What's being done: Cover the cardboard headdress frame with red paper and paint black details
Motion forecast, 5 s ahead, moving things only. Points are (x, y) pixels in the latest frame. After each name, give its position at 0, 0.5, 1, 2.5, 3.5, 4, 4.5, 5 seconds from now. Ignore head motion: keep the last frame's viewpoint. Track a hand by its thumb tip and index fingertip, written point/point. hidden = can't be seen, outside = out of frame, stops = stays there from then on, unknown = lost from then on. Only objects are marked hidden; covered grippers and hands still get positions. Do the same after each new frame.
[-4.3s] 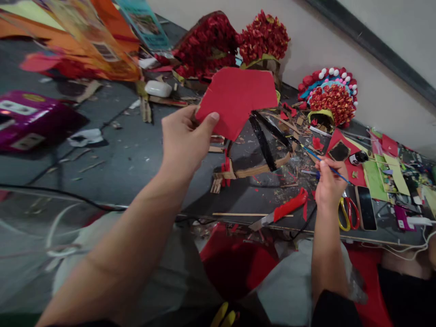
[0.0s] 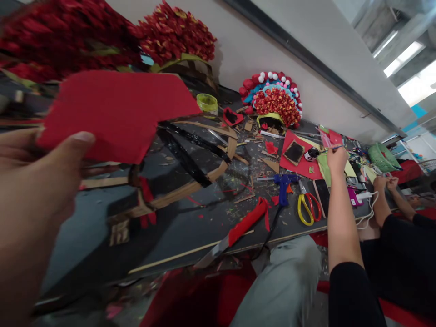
thin blue paintbrush: (332, 148) (332, 151) (324, 153) (270, 162) stops
right hand: (331, 148)/(330, 148) (331, 152)/(330, 152) (319, 148)/(323, 150) (270, 159)/(277, 160) stops

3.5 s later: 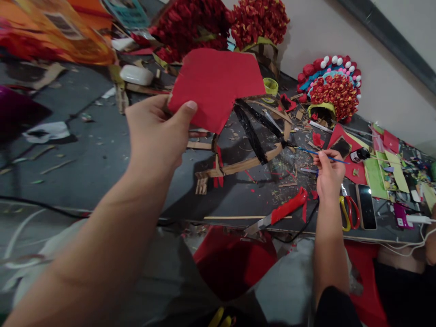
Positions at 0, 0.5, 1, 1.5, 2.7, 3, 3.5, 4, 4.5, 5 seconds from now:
thin blue paintbrush: (317, 153) (319, 155) (321, 154) (320, 153) (308, 162) (317, 161) (310, 162) (312, 160) (320, 157) (326, 158)
left hand: (195, 93)/(202, 106) (199, 103)/(197, 108) (201, 102)/(198, 108) (198, 102)/(196, 108) (200, 101)/(196, 108) (200, 102)/(196, 108) (200, 102)/(196, 107) (200, 101)/(195, 107) (194, 101)/(191, 105) (193, 103)/(193, 105)
right hand: (321, 151)/(324, 154) (322, 150)/(325, 155) (324, 150)/(327, 154) (323, 149)/(326, 154) (311, 158)/(316, 160) (320, 156)/(325, 160) (313, 157)/(318, 160) (312, 155)/(316, 159) (320, 154)/(323, 157) (324, 154)/(326, 157)

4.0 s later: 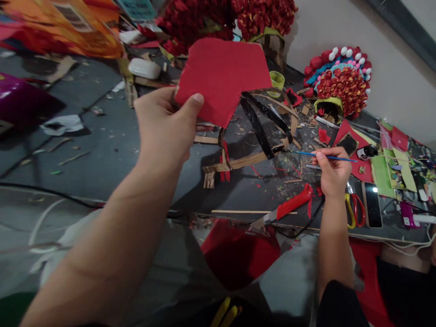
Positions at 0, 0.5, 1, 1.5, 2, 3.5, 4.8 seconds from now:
thin blue paintbrush: (319, 156) (328, 154) (333, 154) (328, 158) (317, 162) (310, 173) (314, 175)
left hand: (208, 94)/(202, 100) (201, 94)/(199, 99) (200, 96)/(200, 99) (201, 98)/(200, 101) (202, 96)/(200, 100) (201, 96)/(200, 100) (196, 96)/(200, 100)
right hand: (320, 151)/(324, 156) (328, 150)/(330, 153) (331, 150)/(334, 153) (326, 154)/(329, 156) (313, 160)/(315, 160) (301, 168)/(299, 171) (306, 169)/(302, 175)

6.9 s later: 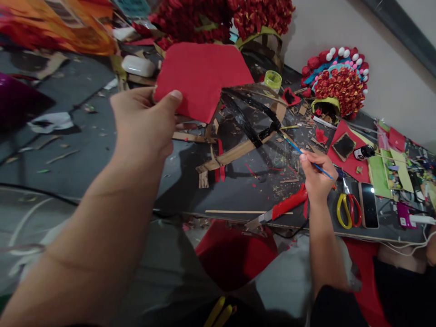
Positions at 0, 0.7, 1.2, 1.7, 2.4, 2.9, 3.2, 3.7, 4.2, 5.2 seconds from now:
thin blue paintbrush: (307, 156) (300, 171) (304, 175) (308, 169) (300, 178) (283, 188) (293, 180) (296, 179) (301, 176) (305, 175)
right hand: (303, 156)/(304, 163) (294, 165)/(292, 171) (297, 167)/(295, 174) (302, 165)/(303, 171) (293, 170)/(292, 178) (281, 176)/(275, 183) (289, 172)/(284, 180) (292, 170)/(290, 180) (293, 170)/(292, 180) (296, 170)/(296, 179)

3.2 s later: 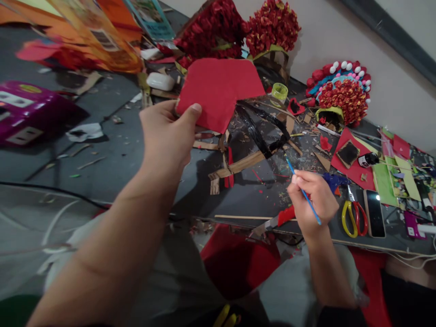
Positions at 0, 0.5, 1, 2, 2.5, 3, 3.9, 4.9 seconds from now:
thin blue paintbrush: (301, 187) (304, 187) (308, 184) (312, 182) (312, 183) (309, 185) stops
right hand: (297, 179)/(292, 187) (300, 177)/(298, 187) (301, 178)/(300, 187) (304, 178)/(304, 187) (304, 178)/(304, 186) (303, 178)/(302, 187) stops

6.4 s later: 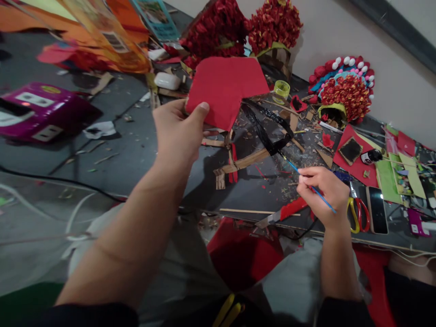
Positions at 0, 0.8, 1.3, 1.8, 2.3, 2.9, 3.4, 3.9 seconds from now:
thin blue paintbrush: (308, 182) (311, 176) (320, 168) (315, 170) (314, 176) (313, 169) (314, 170) (315, 172)
right hand: (302, 180)/(300, 190) (305, 174)/(304, 184) (315, 167)/(315, 175) (308, 167)/(308, 172) (306, 171)/(305, 177) (308, 165)/(308, 172) (307, 167)/(308, 173) (310, 168)/(310, 176)

